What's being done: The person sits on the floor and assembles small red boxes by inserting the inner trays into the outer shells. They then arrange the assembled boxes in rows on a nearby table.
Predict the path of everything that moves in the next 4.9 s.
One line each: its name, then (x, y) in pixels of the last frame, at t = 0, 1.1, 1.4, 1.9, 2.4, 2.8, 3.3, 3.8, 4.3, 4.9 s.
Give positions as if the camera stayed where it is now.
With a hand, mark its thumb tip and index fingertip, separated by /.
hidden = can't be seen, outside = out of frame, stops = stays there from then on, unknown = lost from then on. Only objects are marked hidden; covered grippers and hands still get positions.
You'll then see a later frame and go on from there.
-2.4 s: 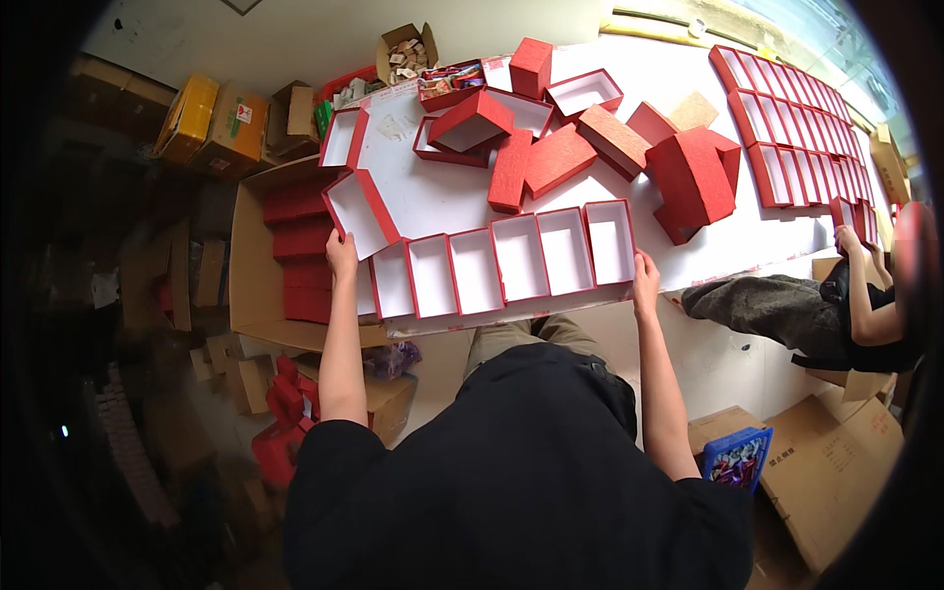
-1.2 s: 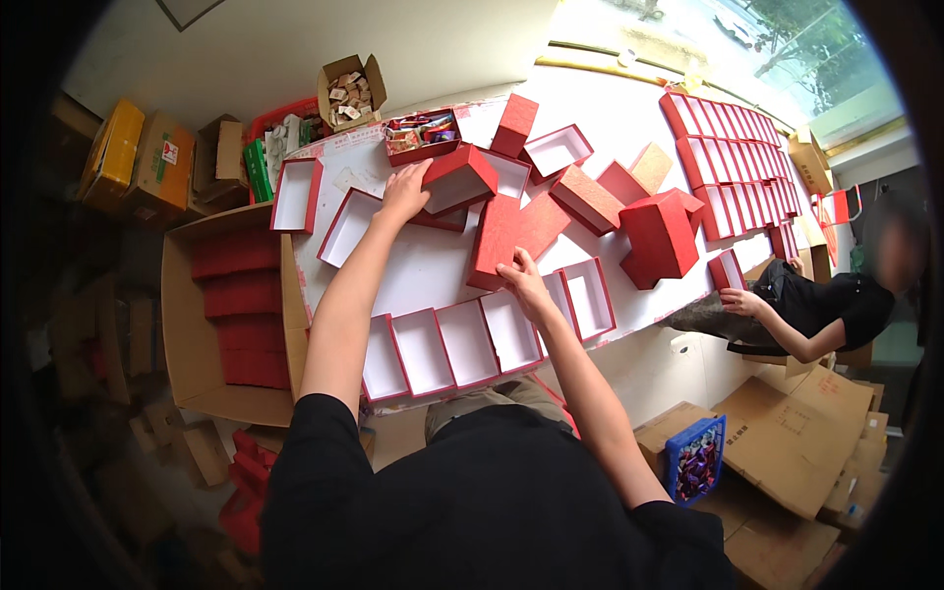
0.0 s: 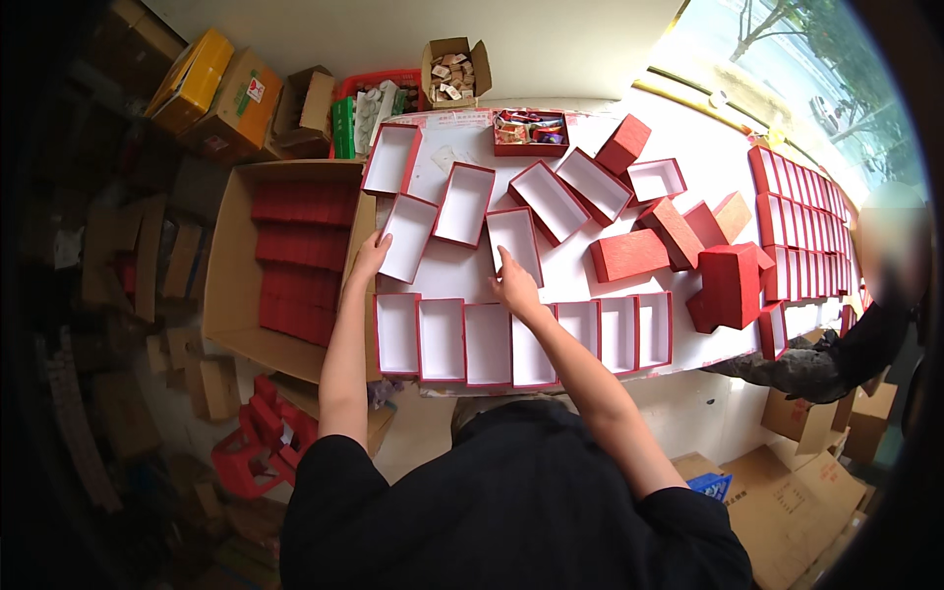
red box tray with white lining: (391, 158) (388, 160) (387, 169) (404, 176) (396, 174) (425, 165) (454, 167) (468, 173) stops
red box tray with white lining: (549, 202) (569, 208) (559, 245) (563, 264) stops
red box tray with white lining: (628, 255) (628, 255) (628, 255) (628, 255) (649, 267) (647, 250) (618, 247) (593, 259) (581, 265) (581, 265)
red box tray with white lining: (655, 180) (655, 180) (655, 180) (655, 180) (655, 180) (655, 180) (655, 180) (655, 180) (663, 178) (656, 207)
left hand: (390, 234)/(386, 233) (373, 206)/(381, 183) (374, 209)/(385, 204) (397, 212)/(406, 210) (410, 197)/(393, 199) (440, 176)/(430, 174) (470, 196)/(462, 172) (484, 206)/(474, 178) (618, 163)/(626, 127) (625, 178)/(641, 164)
right hand: (496, 280)/(502, 252) (580, 251)/(573, 236) (529, 282)/(545, 252) (530, 290)/(540, 270) (616, 272)/(652, 268) (638, 254)/(642, 245) (631, 258)/(623, 258) (598, 265)/(604, 250) (634, 181)/(648, 164) (619, 229)/(632, 235)

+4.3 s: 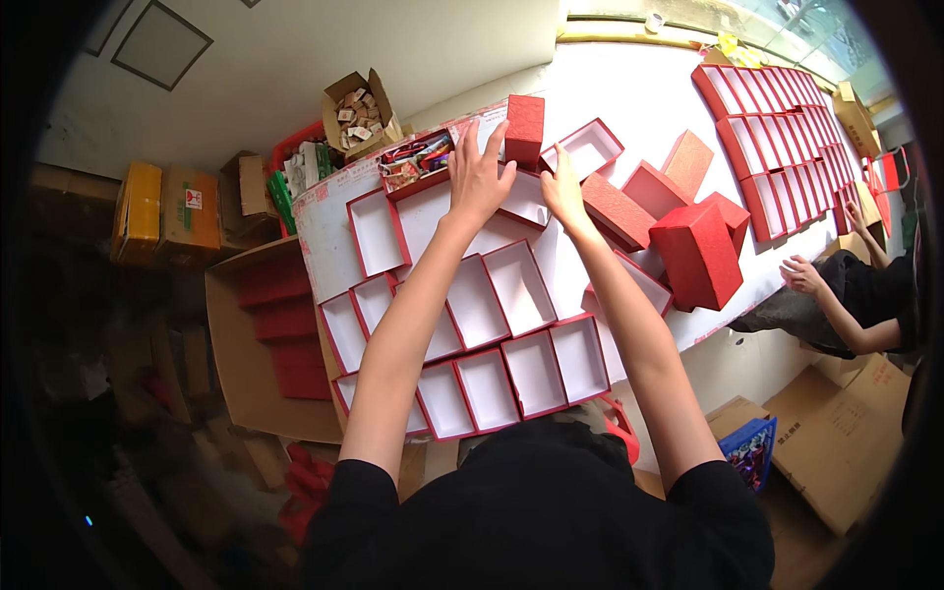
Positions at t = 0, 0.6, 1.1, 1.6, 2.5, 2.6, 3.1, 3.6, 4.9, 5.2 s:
red box tray with white lining: (519, 199) (519, 199) (519, 199) (512, 204) (557, 239) (556, 256) (552, 272) (550, 265) (549, 275) (549, 275)
red box tray with white lining: (524, 130) (520, 135) (564, 154) (567, 183) (605, 215) (601, 232) (599, 267) (592, 241) (593, 259) (593, 259)
red box tray with white lining: (584, 152) (590, 185) (623, 180) (626, 177) (629, 238) stops
red box tray with white lining: (642, 288) (642, 288) (642, 288) (642, 288) (664, 265) (662, 275) (642, 288) (596, 331) (590, 344) (590, 344)
red box tray with white lining: (618, 212) (618, 212) (618, 212) (618, 212) (618, 212) (618, 212) (618, 212) (618, 212) (703, 241) (640, 314)
left hand: (512, 165)/(504, 123) (536, 173)/(549, 149) (580, 184)/(589, 177) (561, 241)/(575, 208) (601, 265)/(595, 257) (594, 282)/(588, 275) (596, 313)/(583, 304) (596, 285)/(581, 287) (569, 308)/(578, 291) (574, 309)/(581, 292)
right hand: (547, 172)/(559, 144) (549, 229)/(572, 225) (606, 227)/(623, 215) (626, 226)/(627, 224) (687, 268)/(680, 250) (686, 278)/(680, 260) (675, 309)/(667, 280) (639, 343)/(624, 318) (717, 253)/(719, 224) (658, 324)/(660, 304)

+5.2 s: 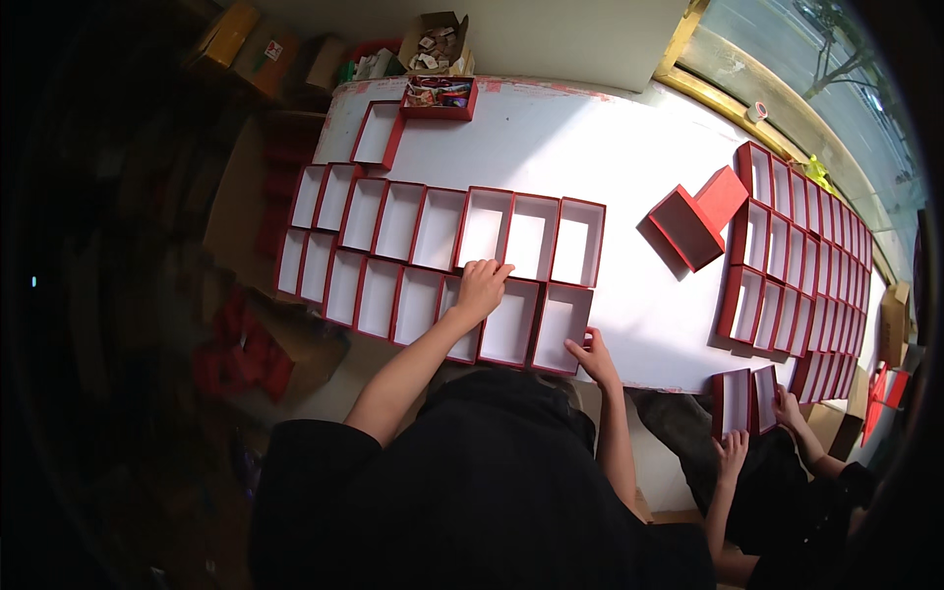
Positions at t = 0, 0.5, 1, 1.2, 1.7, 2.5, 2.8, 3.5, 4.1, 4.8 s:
red box tray with white lining: (684, 227) (685, 227) (645, 258) (613, 282) (556, 333) (556, 333) (556, 333) (556, 333) hidden hidden
red box tray with white lining: (720, 196) (720, 196) (720, 196) (720, 196) (706, 189) (605, 265) stops
red box of colorful small items: (438, 97) (438, 97) (438, 97) (438, 97) (438, 97) (438, 97) (438, 97) (464, 101) (484, 121) (414, 88)
left hand: (498, 281)/(511, 268) (500, 279)/(513, 268) (498, 281)/(509, 272) (499, 280)/(510, 271) (501, 281)/(511, 273) (436, 276)/(439, 256) (339, 270)/(331, 248) (299, 227)/(283, 210) (311, 222)/(305, 210) (315, 226)/(305, 213)
right hand: (570, 344)/(587, 332) (676, 261)/(689, 241) (627, 272)/(632, 275) (623, 238)/(615, 234) (685, 202)/(710, 196) (556, 190)/(558, 183) (487, 108)/(492, 121) (530, 136)/(527, 138) (529, 173)/(532, 173) (453, 114)/(473, 107)

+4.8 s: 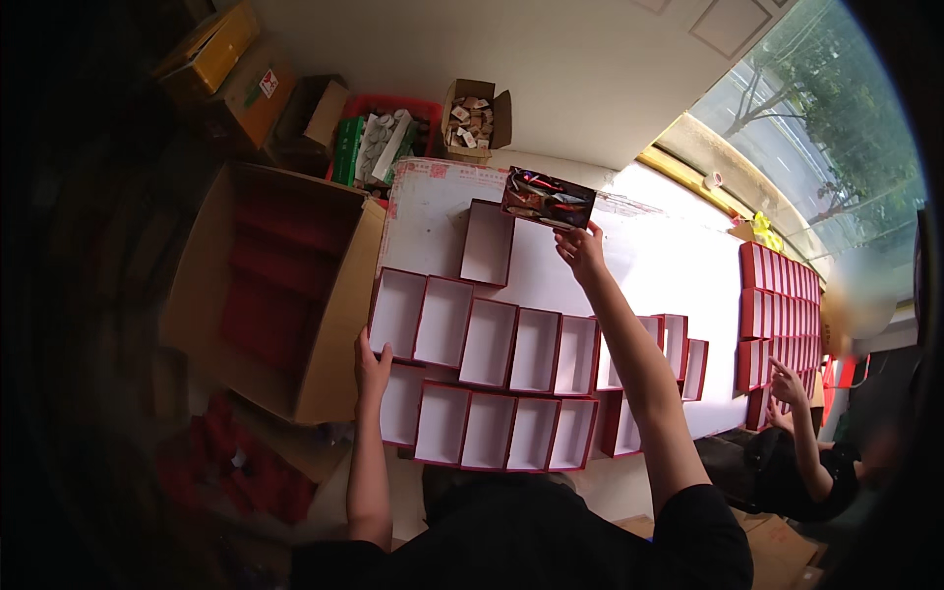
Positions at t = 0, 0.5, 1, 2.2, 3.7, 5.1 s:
red box tray with white lining: (397, 313) (399, 315) (405, 312) (449, 296) (476, 308) (476, 308)
red box tray with white lining: (487, 243) (487, 243) (507, 253) (547, 359) hidden hidden
red box of colorful small items: (549, 199) (453, 162) (448, 171) stops
red box tray with white lining: (355, 390) (355, 390) (355, 390) (355, 390) hidden (356, 466)
left hand: (386, 345)/(366, 326) (394, 349)/(372, 329) (408, 344)/(379, 328) (460, 314)/(430, 302) (357, 460)/(349, 443) (301, 429)/(286, 415)
right hand: (571, 230)/(582, 222) (486, 179)/(487, 176) (521, 218)/(532, 214) (586, 293)/(583, 280) (392, 497)/(385, 491) (388, 453)/(382, 451)

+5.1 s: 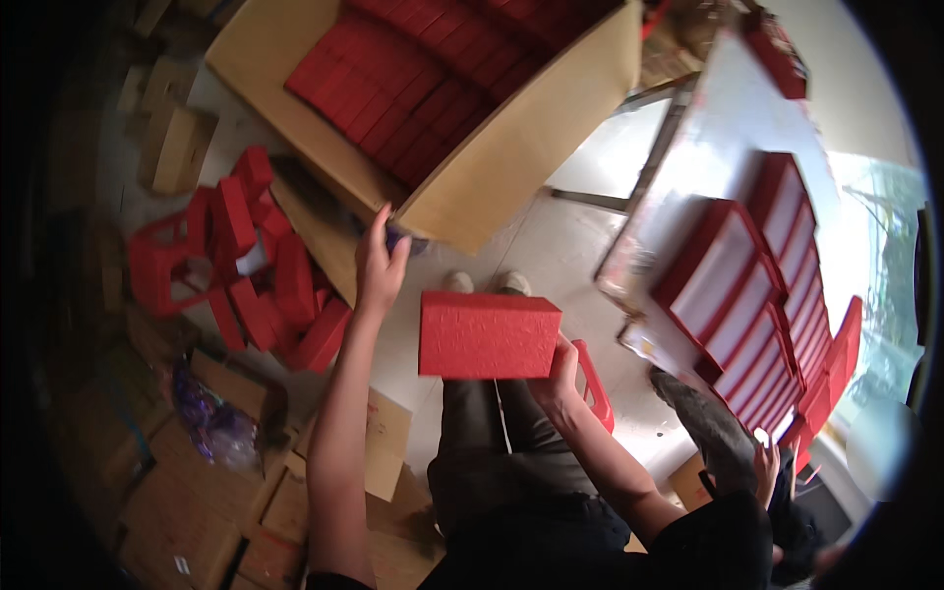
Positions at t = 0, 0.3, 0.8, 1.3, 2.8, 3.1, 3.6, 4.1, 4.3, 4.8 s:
red box of colorful small items: (776, 55) (776, 55) (776, 55) (776, 55) (776, 55) (776, 55) (776, 55) (776, 55) (776, 57) (747, 75)
red box tray with white lining: (488, 335) (732, 363) (742, 326) (719, 325) (705, 360) (709, 286) stops
red box tray with white lining: (711, 270) (711, 270) (711, 270) (711, 270) (771, 171) (775, 97) (692, 96) (777, 356) (696, 434) (678, 395)
left hand: (405, 243)/(387, 210) (377, 385)/(376, 373) (519, 284)/(520, 261) (571, 267)/(568, 247) (796, 158)/(773, 131) (781, 54)/(757, 51) (699, 49)/(682, 70) (824, 278)/(794, 288) (757, 85)/(766, 75) (712, 81)/(717, 75)
right hand: (549, 330)/(543, 324) (753, 416)/(760, 400) (756, 391)/(753, 378) (763, 371)/(755, 359) (715, 416)/(705, 397) (695, 335)/(743, 327) (687, 339)/(712, 315) (794, 366)/(816, 378) (742, 489)/(733, 444) (746, 446)/(729, 396)

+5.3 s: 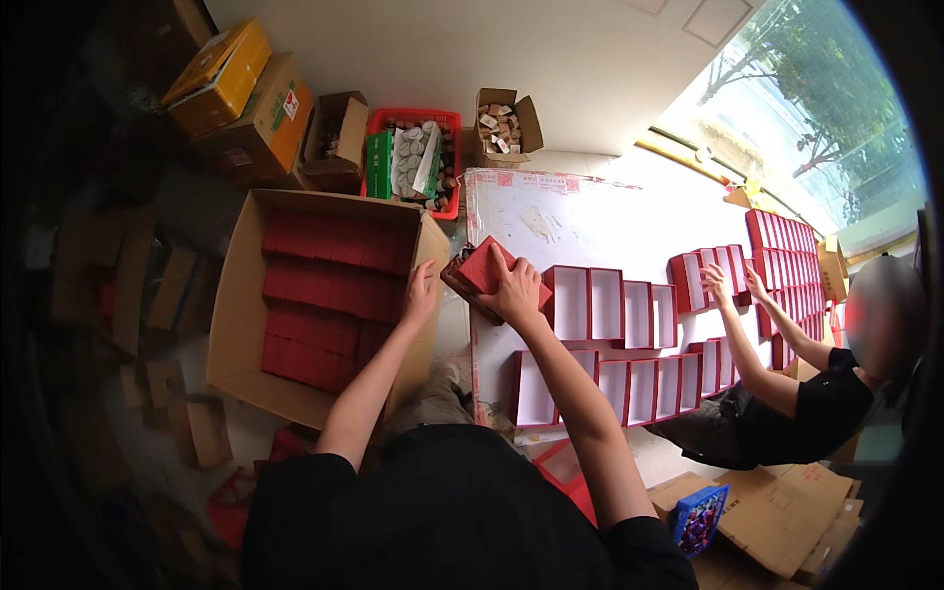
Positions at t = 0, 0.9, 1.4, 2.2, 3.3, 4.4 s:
red box tray with white lining: (501, 277) (497, 277) (497, 272) (506, 271) (497, 114) (518, 116)
left hand: (434, 278)/(435, 260) (442, 273)/(453, 274) (446, 272)/(455, 274) (445, 270)/(451, 276) (481, 108)/(464, 117) (495, 271)/(505, 242)
right hand: (483, 297)/(498, 244) (476, 297)/(494, 244) (477, 294)/(490, 242) (484, 295)/(497, 244) (521, 253)/(543, 241) (519, 324)/(523, 311)

